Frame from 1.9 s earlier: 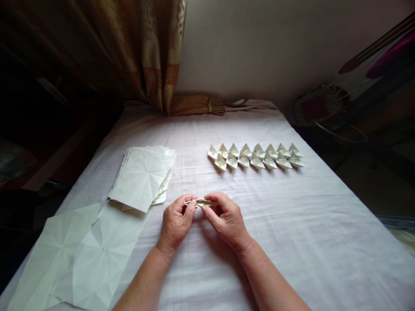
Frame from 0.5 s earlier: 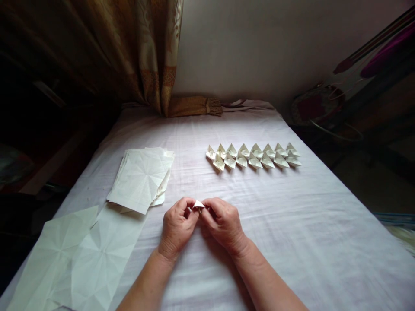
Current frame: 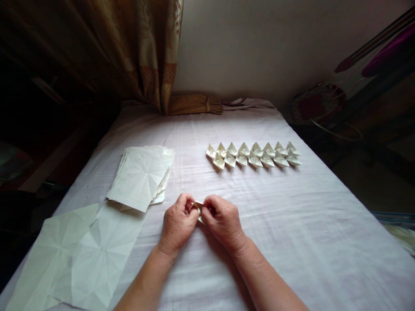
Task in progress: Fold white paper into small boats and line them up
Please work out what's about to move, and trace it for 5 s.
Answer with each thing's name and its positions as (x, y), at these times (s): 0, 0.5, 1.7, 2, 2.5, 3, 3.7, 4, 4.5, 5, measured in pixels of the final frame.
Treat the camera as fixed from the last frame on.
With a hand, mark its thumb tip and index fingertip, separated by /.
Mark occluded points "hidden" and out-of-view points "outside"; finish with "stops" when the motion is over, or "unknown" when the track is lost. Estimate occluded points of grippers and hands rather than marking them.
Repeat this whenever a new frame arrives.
small folded paper boat: (198, 209) (197, 209) (196, 202) (203, 190) (251, 173) (315, 161) (304, 157) stops
left hand: (193, 209)/(193, 205) (191, 209)/(194, 198) (189, 199)/(190, 193) (187, 197)/(187, 191) (188, 198)/(189, 194) (189, 199)/(191, 195) stops
right hand: (208, 207)/(205, 211) (205, 204)/(203, 208) (205, 210)/(203, 213) (211, 200)/(208, 201) (257, 184)/(253, 181) (320, 170)/(318, 167) (311, 164)/(309, 161) (310, 165)/(309, 161) (308, 164)/(310, 158) (310, 171)/(316, 161)

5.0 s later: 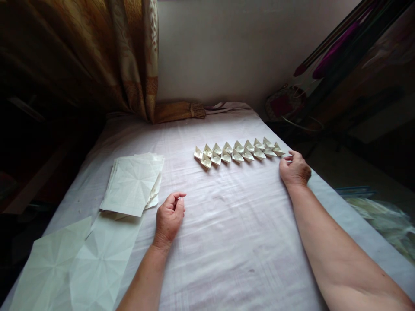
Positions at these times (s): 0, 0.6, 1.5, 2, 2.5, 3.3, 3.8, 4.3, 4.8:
white creased paper sheet: (132, 184) (132, 184) (135, 181) (152, 184) (190, 203) (205, 218) (203, 215) stops
left hand: (183, 199)/(184, 197) (178, 199)/(180, 195) (145, 209)/(144, 189) (158, 202)/(166, 194) (201, 219)/(206, 217) (189, 219)/(188, 231) (207, 226)/(210, 213) (217, 236)/(214, 213) (217, 235)/(214, 212)
right hand: (283, 161)/(287, 152) (257, 175)/(253, 171) (251, 178)/(246, 176) (246, 184)/(240, 180) (215, 215)/(205, 208) (227, 212)/(224, 219) (223, 211)/(224, 219) stops

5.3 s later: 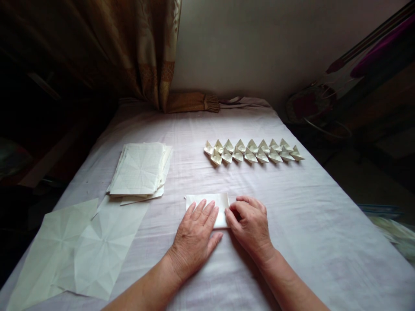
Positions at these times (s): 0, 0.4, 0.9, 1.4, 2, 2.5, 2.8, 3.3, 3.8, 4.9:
left hand: (220, 233)/(219, 210) (221, 232)/(219, 210) (219, 231)/(219, 210) (217, 235)/(218, 210) (182, 200)/(185, 196) (177, 198)/(178, 203) (122, 178)/(117, 190) (214, 252)/(215, 222) (199, 257)/(206, 229) (192, 240)/(190, 241)
right hand: (230, 209)/(231, 215) (234, 208)/(230, 205) (222, 222)/(219, 224) (218, 222)/(220, 226) (217, 223)/(212, 214) (217, 223)/(211, 214) (217, 223)/(212, 215) (216, 223)/(212, 215) (212, 228)/(204, 227) (196, 231)/(196, 205)

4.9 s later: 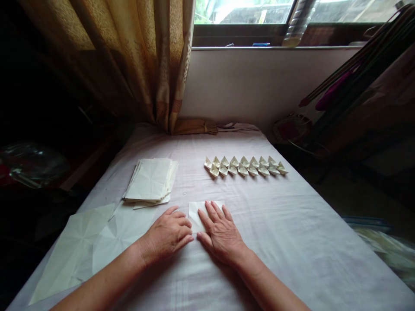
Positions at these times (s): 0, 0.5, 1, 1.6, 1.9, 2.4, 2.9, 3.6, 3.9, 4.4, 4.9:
white creased paper sheet: (207, 217) (207, 217) (207, 217) (206, 217) (208, 215) (212, 206) (213, 213) (208, 206) (209, 204) (209, 210) (209, 211)
left hand: (194, 236)/(192, 240) (183, 195)/(181, 196) (177, 186)/(176, 188) (190, 202)/(189, 197) (195, 212)/(194, 207) (210, 227)/(216, 208) (200, 228)/(213, 219) (200, 213)/(200, 207) (200, 213)/(198, 194) (203, 219)/(206, 215) (204, 224)/(208, 215)
right hand: (198, 232)/(198, 210) (197, 234)/(198, 211) (199, 234)/(199, 212) (215, 213)/(210, 200) (215, 212)/(214, 203) (223, 202)/(223, 208) (230, 226)/(220, 210) (220, 206)/(223, 212) (221, 204)/(225, 213) (222, 209)/(223, 214) (221, 209)/(221, 209)

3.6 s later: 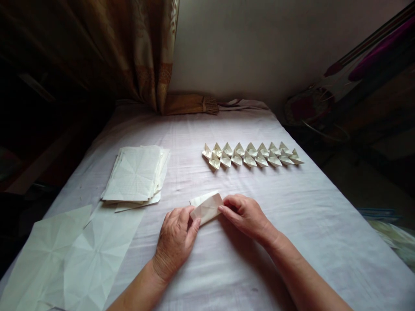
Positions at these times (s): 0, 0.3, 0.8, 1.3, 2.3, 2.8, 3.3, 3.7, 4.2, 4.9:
left hand: (197, 219)/(197, 210) (197, 219)/(194, 196) (201, 226)/(205, 219) (202, 232)/(206, 219) (201, 236)/(205, 224) (200, 235)/(204, 227) (200, 233)/(200, 235) (198, 231)/(199, 236) (192, 216)/(198, 215) (192, 220)/(197, 217)
right hand: (222, 207)/(225, 215) (223, 205)/(227, 215) (224, 212)/(225, 217) (223, 210)/(222, 209) (222, 210)/(221, 202) (222, 210)/(221, 202) (222, 210)/(221, 201) (221, 210)/(222, 203) (220, 213)/(215, 214) (206, 241)/(198, 235)

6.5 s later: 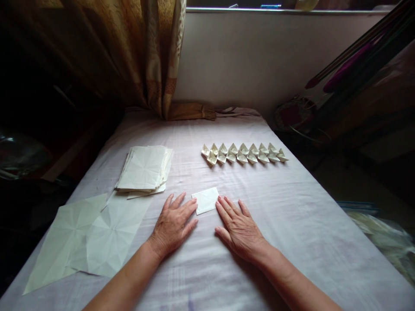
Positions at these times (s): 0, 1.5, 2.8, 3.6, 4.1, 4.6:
left hand: (197, 220)/(201, 206) (189, 208)/(196, 199) (182, 204)/(193, 197) (190, 209)/(203, 200) (196, 208)/(200, 200) (197, 209)/(204, 206)
right hand: (218, 226)/(215, 204) (195, 226)/(193, 206) (195, 228)/(194, 210) (208, 210)/(205, 197) (206, 209)/(202, 203) (218, 213)/(207, 212)

